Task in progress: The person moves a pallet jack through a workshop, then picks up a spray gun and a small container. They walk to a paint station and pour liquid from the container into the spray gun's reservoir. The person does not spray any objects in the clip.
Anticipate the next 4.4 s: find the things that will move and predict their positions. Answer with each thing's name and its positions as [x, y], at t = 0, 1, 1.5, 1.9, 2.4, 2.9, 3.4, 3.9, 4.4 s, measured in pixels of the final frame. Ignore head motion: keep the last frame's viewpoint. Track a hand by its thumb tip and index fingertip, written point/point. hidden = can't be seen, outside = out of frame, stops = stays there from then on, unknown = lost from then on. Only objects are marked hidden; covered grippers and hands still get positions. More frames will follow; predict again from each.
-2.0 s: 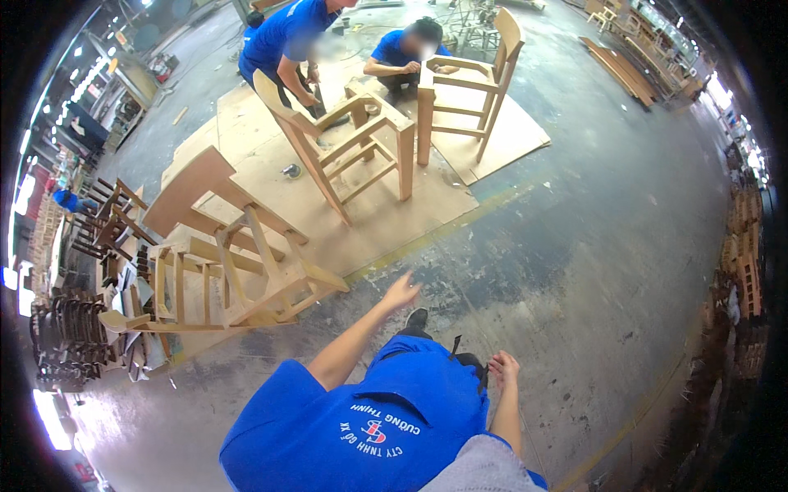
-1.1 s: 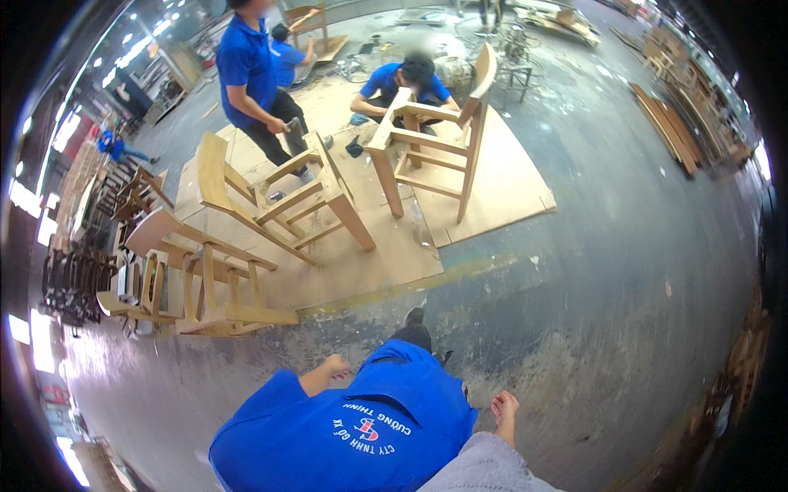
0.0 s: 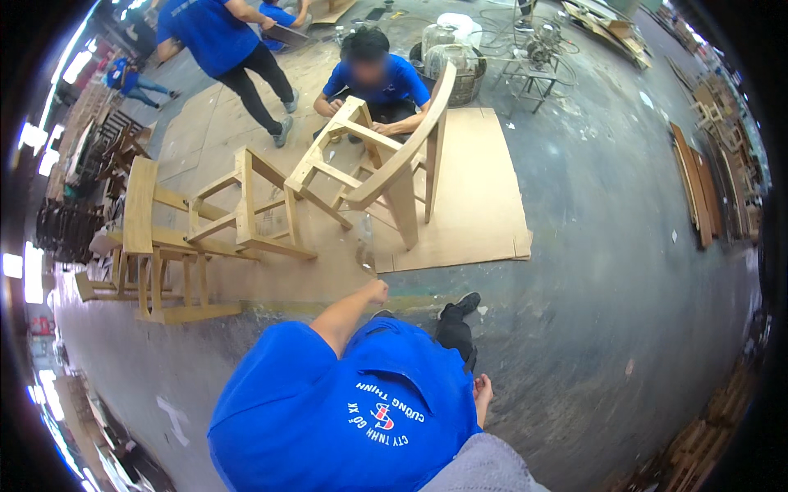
left hand: [382, 303]/[382, 299] [486, 257]/[485, 258] [588, 144]/[587, 142] [591, 184]/[590, 187] [624, 127]/[623, 130] [628, 104]/[627, 107] [626, 99]/[623, 101] [606, 38]/[605, 36] [604, 45]/[604, 46]
right hand: [486, 374]/[484, 373] [588, 277]/[584, 279] [613, 264]/[610, 266] [659, 224]/[658, 225] [671, 172]/[669, 176] [671, 157]/[669, 159] [669, 101]/[667, 102] [652, 87]/[650, 90] [640, 49]/[638, 50]

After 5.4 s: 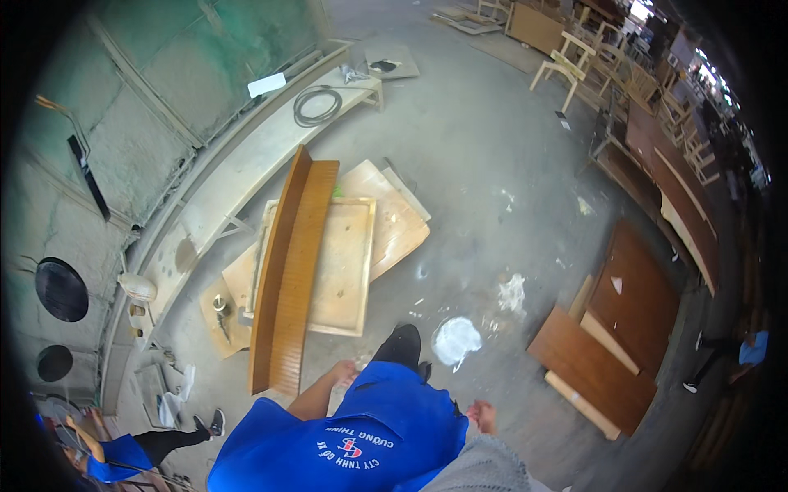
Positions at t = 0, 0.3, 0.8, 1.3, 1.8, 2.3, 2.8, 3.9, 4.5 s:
metal spray gun with paint cup: [353, 74] [353, 74] [353, 74] [353, 74] [353, 74] [354, 73] [395, 29] [480, 40] [504, 46]
round metal paint cup lid: hidden [344, 64] [344, 64] [344, 64] [344, 64] [352, 62] [390, 11] [451, 17] [452, 39]
left hand: [356, 370]/[354, 370] [376, 315]/[376, 318] [427, 134]/[420, 138] [411, 137]/[411, 141] [364, 82]/[356, 94] [356, 72]/[352, 75] [400, 34]/[396, 40] [486, 40]/[484, 44] [511, 46]/[513, 50]
right hand: [474, 401]/[470, 403] [527, 281]/[525, 282] [521, 221]/[517, 226] [519, 65]/[517, 68] [447, 37]/[448, 42] [413, 26]/[413, 28] [397, 19]/[386, 22] [448, 11]/[449, 24] [447, 34]/[450, 47]

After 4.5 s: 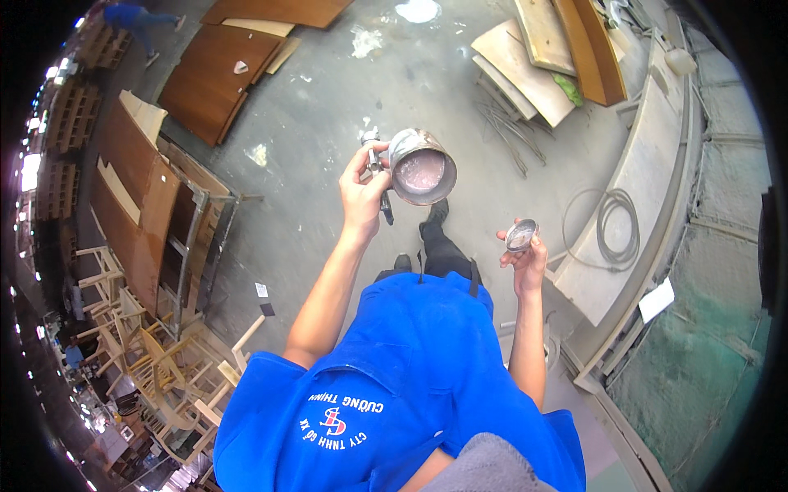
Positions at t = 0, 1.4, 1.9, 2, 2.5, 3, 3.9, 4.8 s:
metal spray gun with paint cup: [409, 167] outside hidden hidden hidden outside hidden hidden
round metal paint cup lid: [521, 235] hidden hidden hidden outside outside outside outside
left hand: [386, 173]/[386, 144] outside unknown
right hand: [537, 236]/[518, 221] [489, 21]/[483, 34] outside outside outside outside outside outside

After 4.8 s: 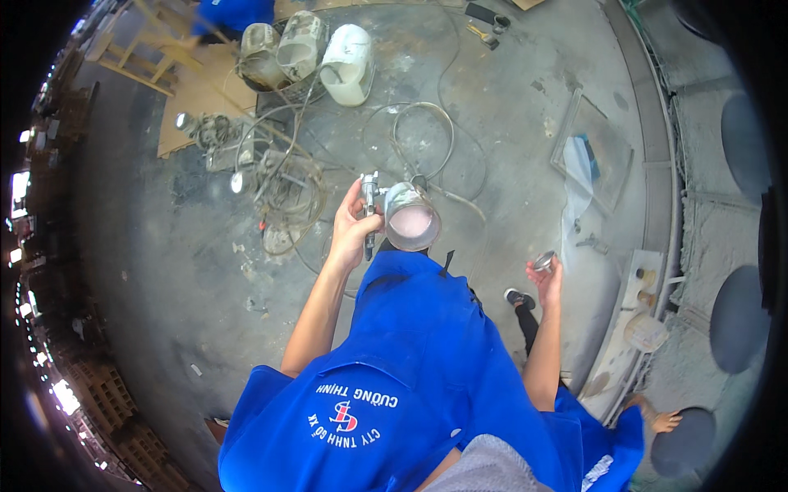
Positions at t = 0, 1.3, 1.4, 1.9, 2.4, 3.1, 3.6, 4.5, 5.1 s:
metal spray gun with paint cup: [398, 216] outside outside outside outside hidden hidden hidden hidden
round metal paint cup lid: [543, 261] outside outside outside outside outside outside hidden hidden
left hand: [379, 220]/[362, 180] outside outside outside outside unknown
right hand: [556, 259]/[540, 256] outside outside outside outside outside outside unknown

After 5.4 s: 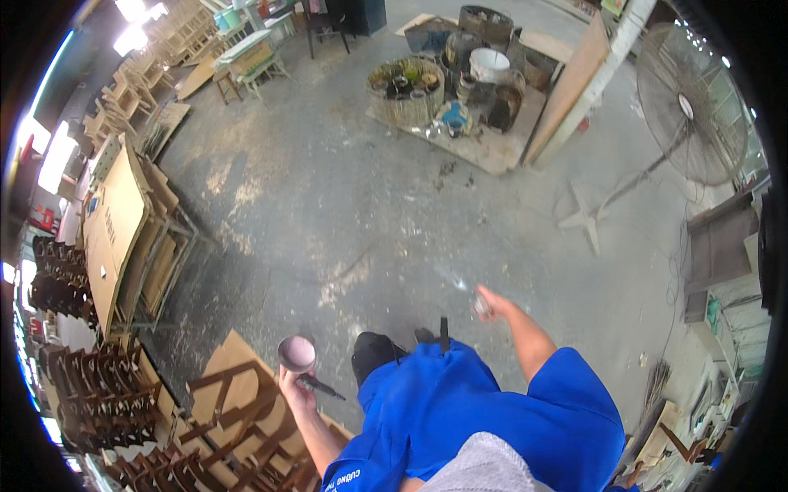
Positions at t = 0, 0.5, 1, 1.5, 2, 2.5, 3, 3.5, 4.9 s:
metal spray gun with paint cup: [299, 362] [224, 203] [226, 115] [259, 49] [316, 12] outside [444, 7] [470, 31] [479, 31]
round metal paint cup lid: [480, 303] [383, 216] [353, 172] [337, 81] [340, 95] [402, 26] [422, 24] [419, 33] [420, 37]
left hand: [296, 368]/[293, 357] [220, 204]/[222, 200] [222, 114]/[225, 114] [256, 48]/[258, 48] [314, 11]/[316, 11] outside [442, 5]/[448, 6] [465, 28]/[468, 28] [475, 31]/[482, 27]
right hand: [476, 288]/[473, 314] [377, 202]/[378, 226] [350, 165]/[350, 174] [343, 74]/[334, 83] [351, 91]/[341, 96] [408, 25]/[402, 26] [421, 21]/[424, 28] [416, 29]/[425, 37] [419, 32]/[422, 41]

